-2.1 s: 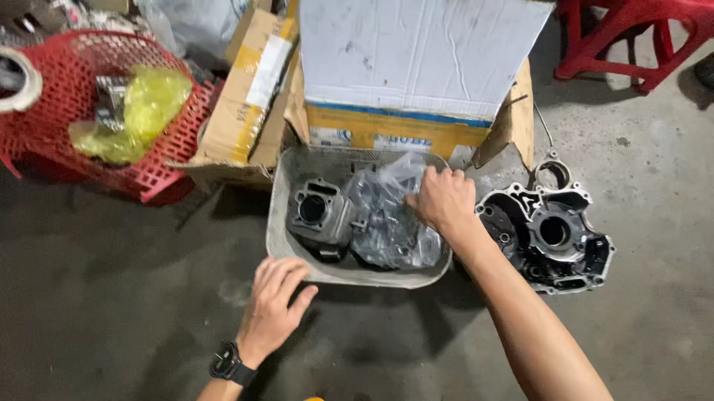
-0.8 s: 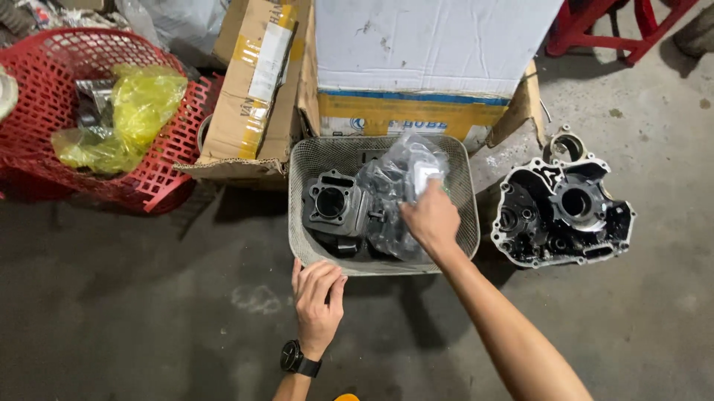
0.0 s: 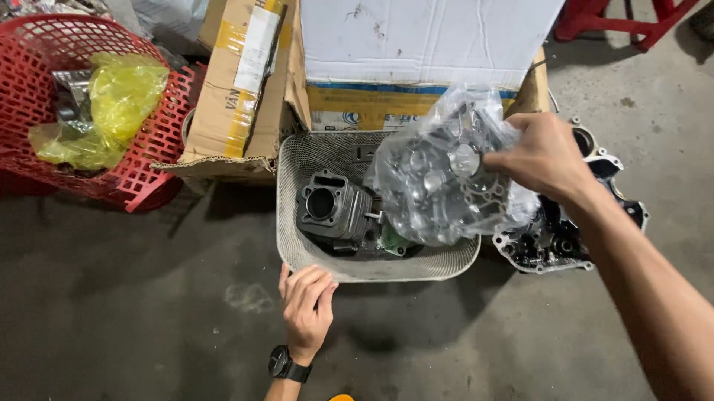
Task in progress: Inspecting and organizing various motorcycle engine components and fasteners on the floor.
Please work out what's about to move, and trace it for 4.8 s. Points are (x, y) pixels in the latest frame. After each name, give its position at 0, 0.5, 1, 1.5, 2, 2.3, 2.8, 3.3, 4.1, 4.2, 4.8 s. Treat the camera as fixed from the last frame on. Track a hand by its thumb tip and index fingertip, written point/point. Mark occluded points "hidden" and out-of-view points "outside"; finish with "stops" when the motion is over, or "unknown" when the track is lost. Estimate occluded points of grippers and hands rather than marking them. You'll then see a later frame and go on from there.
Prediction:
silver crankcase half: (444, 180) (523, 264) (644, 392) (411, 357) (369, 331) (366, 330) (384, 339) stops
clear plastic bag: (446, 169) (518, 244) (624, 354) (404, 348) (363, 326) (360, 323) (385, 341) stops
green plastic bag: (393, 239) (393, 239) (393, 239) (393, 239) (393, 239) (393, 239) (393, 239) (399, 221) (416, 213) (433, 195) (516, 319)
steel crankshaft: hidden (408, 217) (408, 217) (408, 217) (408, 217) (408, 217) (408, 217) (408, 217) (408, 220) (420, 204) (521, 315)
left hand: (334, 283)/(331, 276) (329, 277)/(327, 270) (418, 375)/(448, 361) (376, 348)/(367, 337) (334, 316)/(324, 327) (332, 313)/(317, 319) (330, 346)/(323, 331) (348, 305)/(345, 294) (356, 286)/(345, 272) (358, 286)/(346, 276) (371, 357)/(366, 344)

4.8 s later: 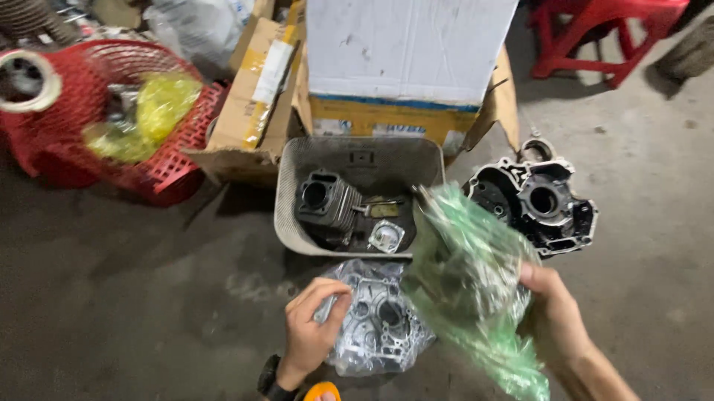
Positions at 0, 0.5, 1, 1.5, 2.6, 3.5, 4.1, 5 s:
green plastic bag: (471, 284) (429, 289) (400, 309) (404, 325) (441, 320) (428, 323) (443, 331) (434, 308)
steel crankshaft: (474, 278) (421, 301) (383, 329) (391, 338) (418, 332) (378, 333) (388, 340) (373, 321)
left hand: (346, 295)/(343, 286) (388, 307)/(400, 274) (338, 295)/(375, 277) (362, 306)/(389, 288) (403, 320)/(412, 299) (332, 284)/(367, 278) (356, 292)/(389, 288) (322, 286)/(344, 272)
right hand: (519, 268)/(491, 270) (431, 343)/(464, 287) (491, 328)/(479, 318) (445, 316)/(440, 291) (493, 315)/(487, 309) (518, 301)/(510, 286) (562, 312)/(568, 298) (493, 367)/(487, 356)

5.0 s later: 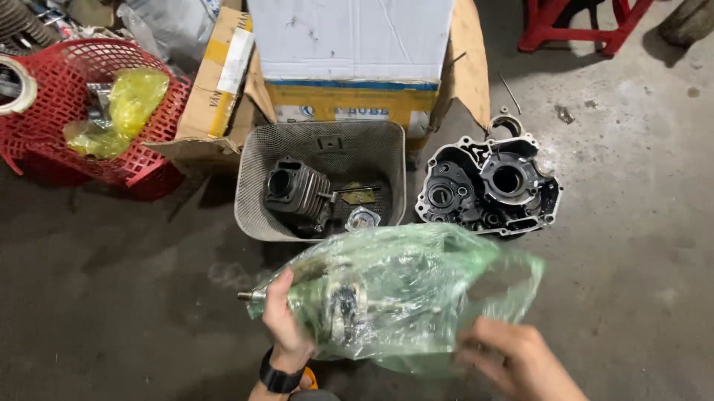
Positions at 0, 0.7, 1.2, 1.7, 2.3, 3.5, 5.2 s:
green plastic bag: (402, 295) (426, 333) (422, 348) (454, 350) (416, 283) (434, 327) (389, 320)
steel crankshaft: (335, 309) (379, 345) (399, 351) (438, 325) (469, 304) (450, 390) (534, 295)
left hand: (280, 274)/(306, 260) (343, 305)/(375, 303) (375, 312)/(381, 314) (383, 365)/(390, 290) (289, 232)/(305, 227) (404, 298)/(427, 279) (357, 360)/(367, 338)
right hand: (461, 355)/(458, 344) (452, 368)/(465, 329) unknown

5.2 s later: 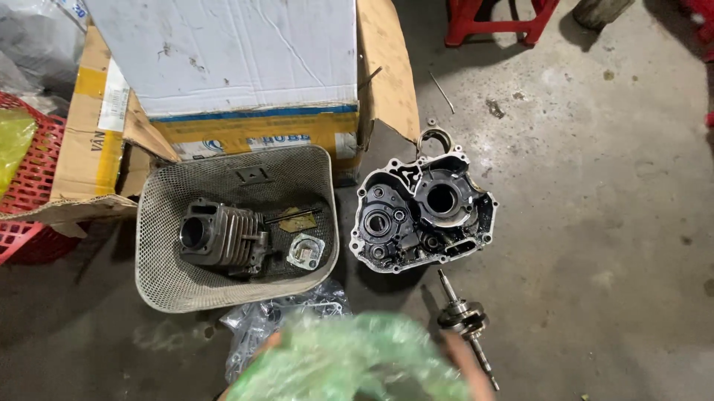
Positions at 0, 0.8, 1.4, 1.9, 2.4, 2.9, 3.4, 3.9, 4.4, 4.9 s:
clear plastic bag: (273, 317) (273, 317) (273, 317) (273, 317) (293, 349) (273, 357) (278, 353) (294, 360) (289, 360) (286, 355)
green plastic bag: (351, 362) (306, 331) (285, 225) stops
left hand: outside/(327, 395) (287, 374)/(293, 325) (248, 378)/(249, 367) (256, 368)/(258, 358) (259, 345)/(219, 322) (187, 365)/(180, 365) (209, 370)/(208, 369) (225, 391)/(230, 385) (216, 360)/(229, 347) (201, 354)/(207, 350)
right hand: (434, 371)/(459, 333) (340, 355)/(315, 334) (349, 348)/(340, 314) (552, 304)/(535, 280) (500, 304)/(497, 293) (349, 348)/(357, 333) (370, 335)/(371, 326) (375, 336)/(377, 334) stops

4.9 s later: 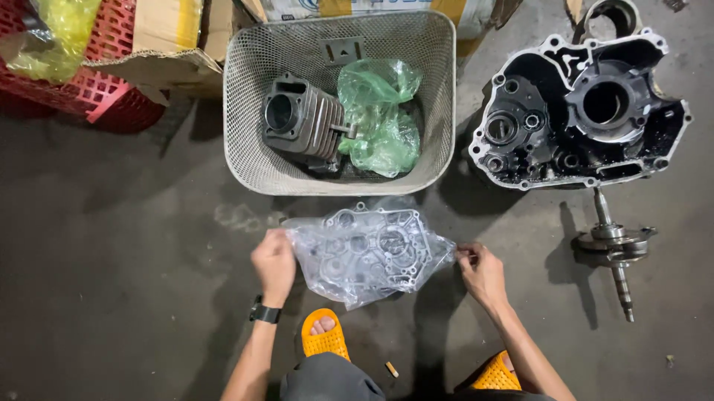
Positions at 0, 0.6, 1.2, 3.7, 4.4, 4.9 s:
silver crankcase half: (370, 250) (372, 253) (387, 254) hidden (337, 264) (352, 188)
clear plastic bag: (363, 254) (366, 257) (381, 251) (470, 295) (448, 259) (435, 166)
left hand: (288, 238)/(293, 236) (331, 261)/(319, 251) (328, 247)/(326, 244) unknown
right hand: (460, 254)/(460, 249) (435, 255)/(441, 259) (449, 249)/(451, 256) (576, 310)/(573, 294) outside/(702, 277) outside

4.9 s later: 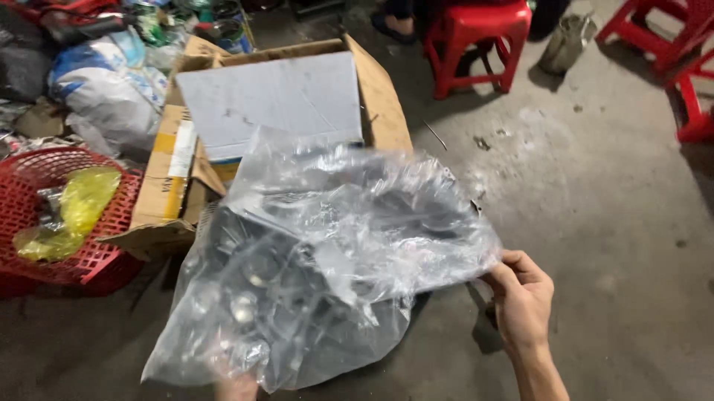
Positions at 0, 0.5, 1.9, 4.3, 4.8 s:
silver crankcase half: (284, 295) (279, 282) (338, 316) hidden hidden
clear plastic bag: (324, 256) (290, 248) (368, 283) (345, 379) (311, 217)
left hand: (226, 390)/(226, 370) (210, 337)/(223, 314) (226, 361)/(241, 336) outside/(281, 386) (295, 233)/(292, 230)
right hand: (489, 265)/(482, 260) (383, 248)/(374, 224) (367, 294)/(381, 231) unknown

